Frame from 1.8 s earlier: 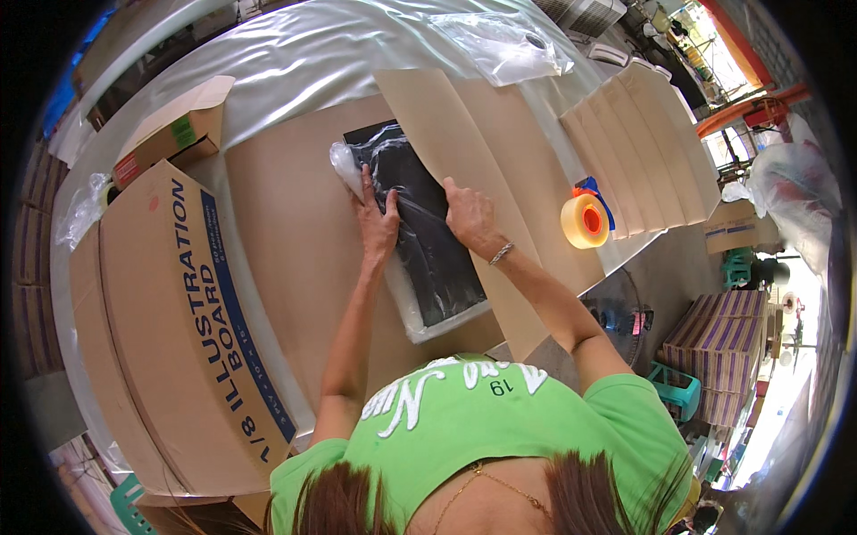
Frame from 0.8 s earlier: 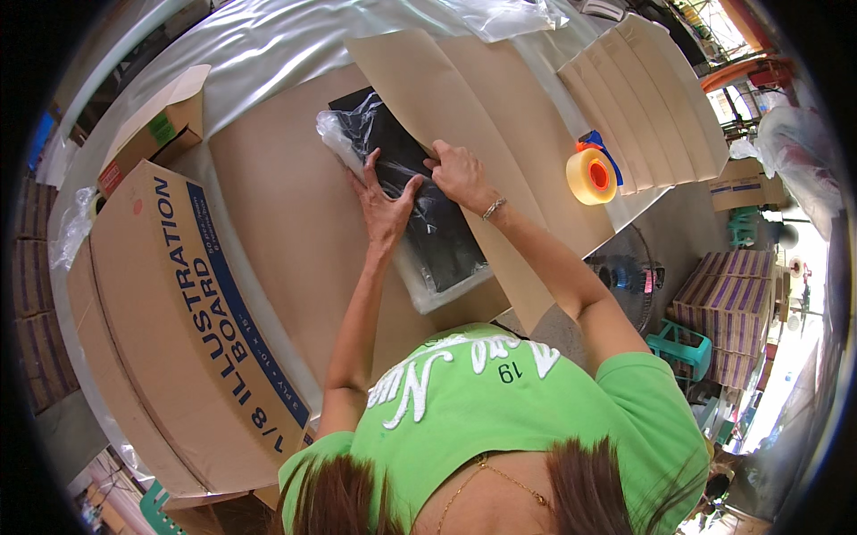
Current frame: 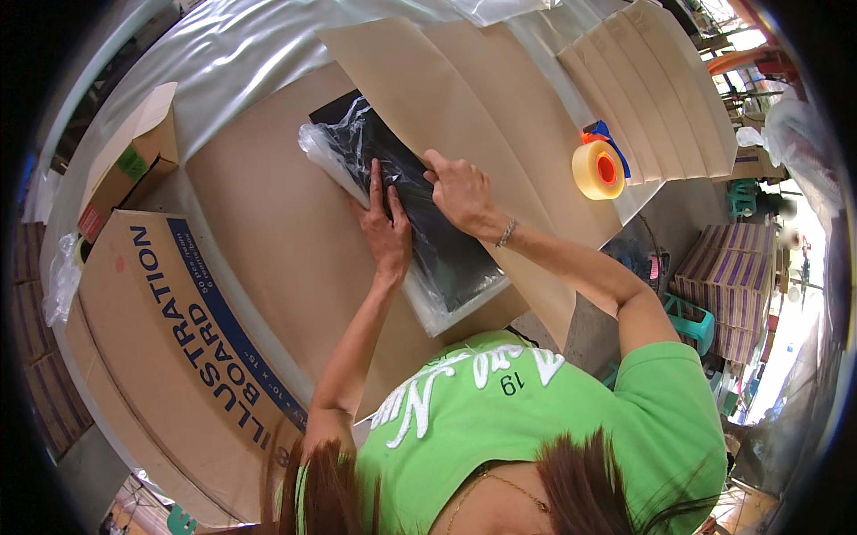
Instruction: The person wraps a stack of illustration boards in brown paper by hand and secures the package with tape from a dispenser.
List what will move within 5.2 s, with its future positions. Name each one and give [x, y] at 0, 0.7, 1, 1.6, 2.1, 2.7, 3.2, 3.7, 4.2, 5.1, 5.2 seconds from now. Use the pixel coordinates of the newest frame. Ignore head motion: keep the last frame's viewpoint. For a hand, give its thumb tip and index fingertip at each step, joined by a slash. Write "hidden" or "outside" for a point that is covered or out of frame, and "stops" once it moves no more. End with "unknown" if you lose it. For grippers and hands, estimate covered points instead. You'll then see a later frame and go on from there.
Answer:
brown wrapping paper sheet: [462, 144] [456, 171] [453, 165] [455, 191] [450, 188] [452, 187] [447, 193] [453, 188] [457, 184] [440, 180] [438, 180]
left hand: [393, 188]/[376, 158] [414, 159]/[345, 152] [411, 166]/[321, 176] [402, 171]/[323, 190] [397, 184]/[318, 206] [395, 184]/[312, 206] [407, 170]/[325, 183] [408, 167]/[325, 178] [418, 164]/[336, 176] [265, 276]/[242, 286] [255, 268]/[238, 276]
right hand: [439, 175]/[433, 166] [416, 209]/[417, 172] [411, 198]/[408, 177] [497, 139]/[488, 121] [504, 173]/[491, 149] [523, 205]/[508, 181] [474, 90]/[462, 77] [490, 151]/[490, 122] [432, 135]/[429, 99] unknown

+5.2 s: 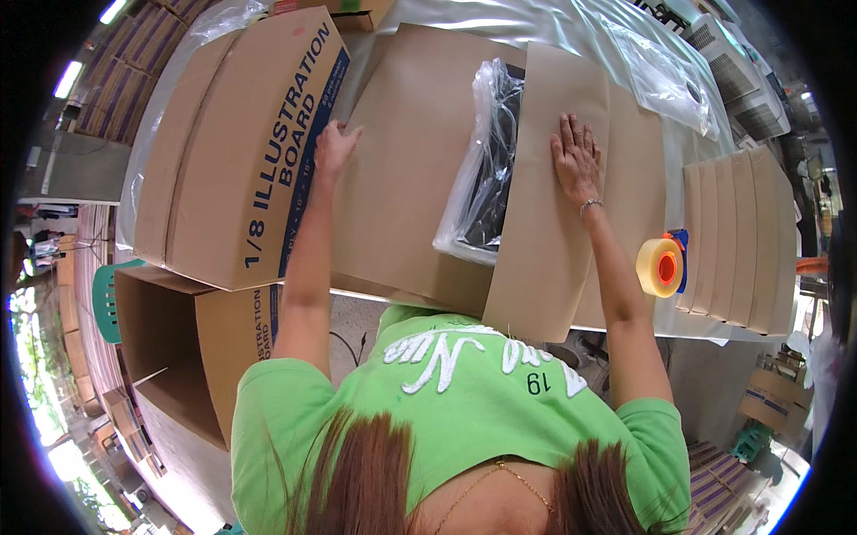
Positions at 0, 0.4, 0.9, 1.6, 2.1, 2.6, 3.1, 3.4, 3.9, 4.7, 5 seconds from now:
brown wrapping paper sheet: [533, 181] [530, 183] [520, 192] [513, 203] [516, 190] [535, 177] [529, 163] [520, 168] [530, 179] [523, 172] [526, 168]
left hand: [360, 129]/[343, 127] [388, 97]/[371, 103] [441, 81]/[412, 61] [554, 144]/[538, 137] [554, 132]/[536, 129] [566, 125]/[550, 133] [568, 126]/[556, 132] [565, 123]/[554, 132] [554, 107]/[542, 136] [444, 192]/[436, 185] [448, 182]/[438, 176]

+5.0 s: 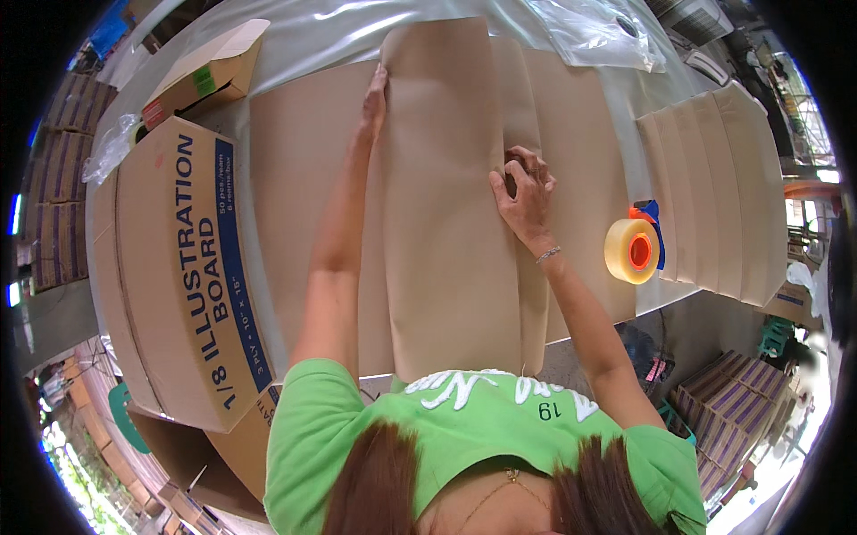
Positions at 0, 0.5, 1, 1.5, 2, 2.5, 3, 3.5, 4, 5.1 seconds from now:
brown wrapping paper sheet: [455, 194] [456, 202] [466, 206] [477, 225] [451, 202] [459, 207] [452, 204] [458, 207] [467, 221] [453, 208]
blue and orange tape dispenser with tape roll: [636, 247] [636, 247] [636, 247] [636, 247] [636, 247] [636, 247] [636, 247] [636, 243] [589, 239] [509, 205]
left hand: [378, 237]/[370, 226] [399, 287]/[387, 261] [387, 298]/[374, 276] [434, 218]/[430, 177] [447, 176]/[464, 129] [418, 166]/[430, 113] [439, 186]/[451, 134] [459, 182]/[472, 135] [477, 187]/[487, 140] [497, 172]/[493, 144]
right hand: [492, 176]/[505, 178] [493, 174]/[506, 175] [496, 171]/[509, 173] [493, 170]/[500, 161] [470, 180]/[488, 147] [538, 216]/[556, 188] [631, 236]/[651, 221] [639, 238]/[657, 219] [610, 238]/[627, 207] [511, 221]/[535, 189]

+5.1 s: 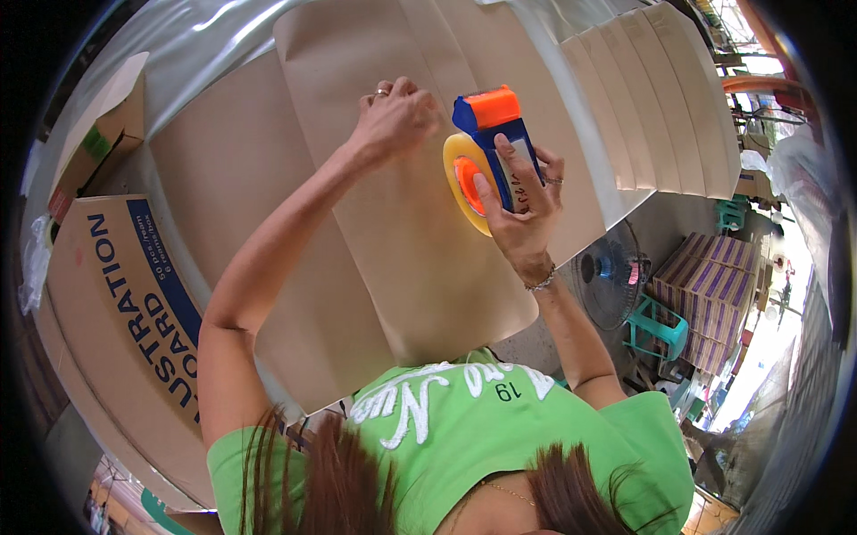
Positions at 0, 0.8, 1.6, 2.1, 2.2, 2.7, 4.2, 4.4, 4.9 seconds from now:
brown wrapping paper sheet: [408, 181] [404, 179] [404, 179] [413, 172] [408, 174] [400, 171] [414, 196] [420, 193] [419, 201]
blue and orange tape dispenser with tape roll: [489, 167] [486, 161] [467, 133] [460, 106] [454, 102] [445, 96] [529, 330] [531, 332] [525, 346]
left hand: [442, 130]/[429, 102] [479, 79]/[468, 100] [457, 51]/[442, 48] [428, 40]/[429, 35] [423, 36]/[425, 25] [408, 49]/[419, 38] [488, 199]/[498, 164] [507, 225]/[518, 195] [506, 228]/[520, 201]
right hand: [480, 179]/[501, 141] [474, 170]/[491, 126] [460, 118]/[476, 91] [436, 63]/[440, 53] [432, 62]/[435, 51] [418, 56]/[429, 55] [511, 290]/[509, 267] [511, 295]/[511, 271] [515, 326]/[519, 298]

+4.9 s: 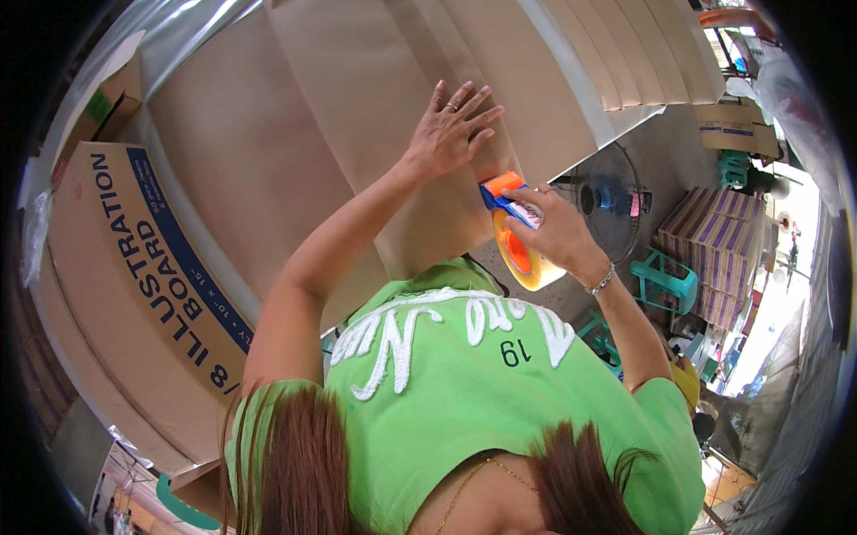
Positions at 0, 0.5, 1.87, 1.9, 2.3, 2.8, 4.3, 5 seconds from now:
brown wrapping paper sheet: [399, 104] [387, 98] [404, 89] [403, 88] [411, 92] [413, 106] [420, 98] [412, 101]
blue and orange tape dispenser with tape roll: [522, 234] [537, 188] outside outside outside [511, 142] [554, 89] [567, 96]
left hand: [491, 132]/[501, 107] [495, 131]/[504, 104] [421, 121]/[403, 84] [421, 121]/[404, 85] [415, 121]/[396, 85] [419, 124]/[395, 90] [406, 261]/[373, 240] [367, 242]/[360, 193]
right hand: [511, 223]/[513, 197] [501, 162]/[500, 162] outside outside outside [503, 147]/[520, 114] [580, 86]/[586, 75] [512, 164]/[492, 121]

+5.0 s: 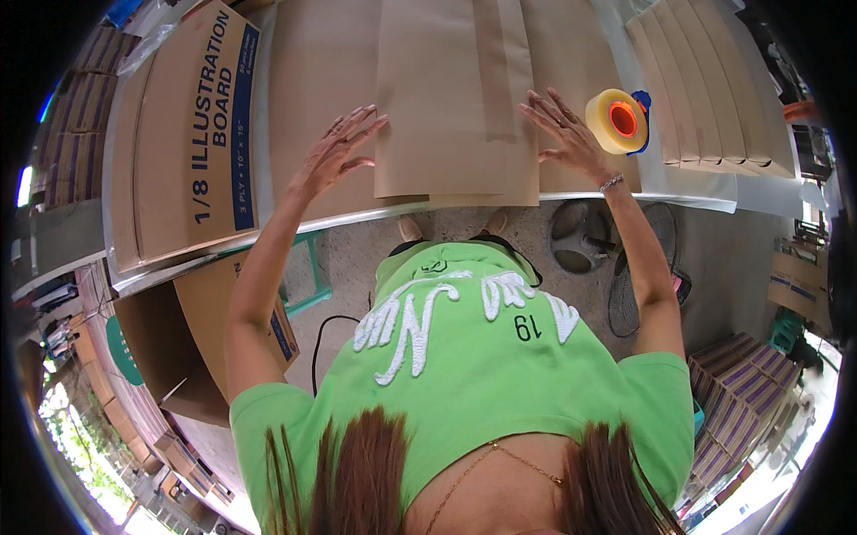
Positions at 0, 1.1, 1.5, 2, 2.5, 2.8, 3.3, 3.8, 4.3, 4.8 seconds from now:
left hand: [375, 166]/[385, 118] [386, 148]/[400, 104] [400, 136]/[377, 102] [400, 194]/[412, 169] [411, 192]/[422, 168] [417, 187]/[425, 169] [413, 193]/[427, 179] [369, 195]/[388, 176] [379, 193]/[399, 175] [393, 196]/[397, 165]
right hand: [541, 163]/[526, 105] [528, 145]/[518, 98] [517, 140]/[546, 110] [520, 186]/[511, 164] [524, 180]/[500, 166] [515, 182]/[495, 167] [508, 191]/[494, 177] [511, 191]/[484, 172] [498, 198]/[475, 175] [480, 216]/[457, 188]

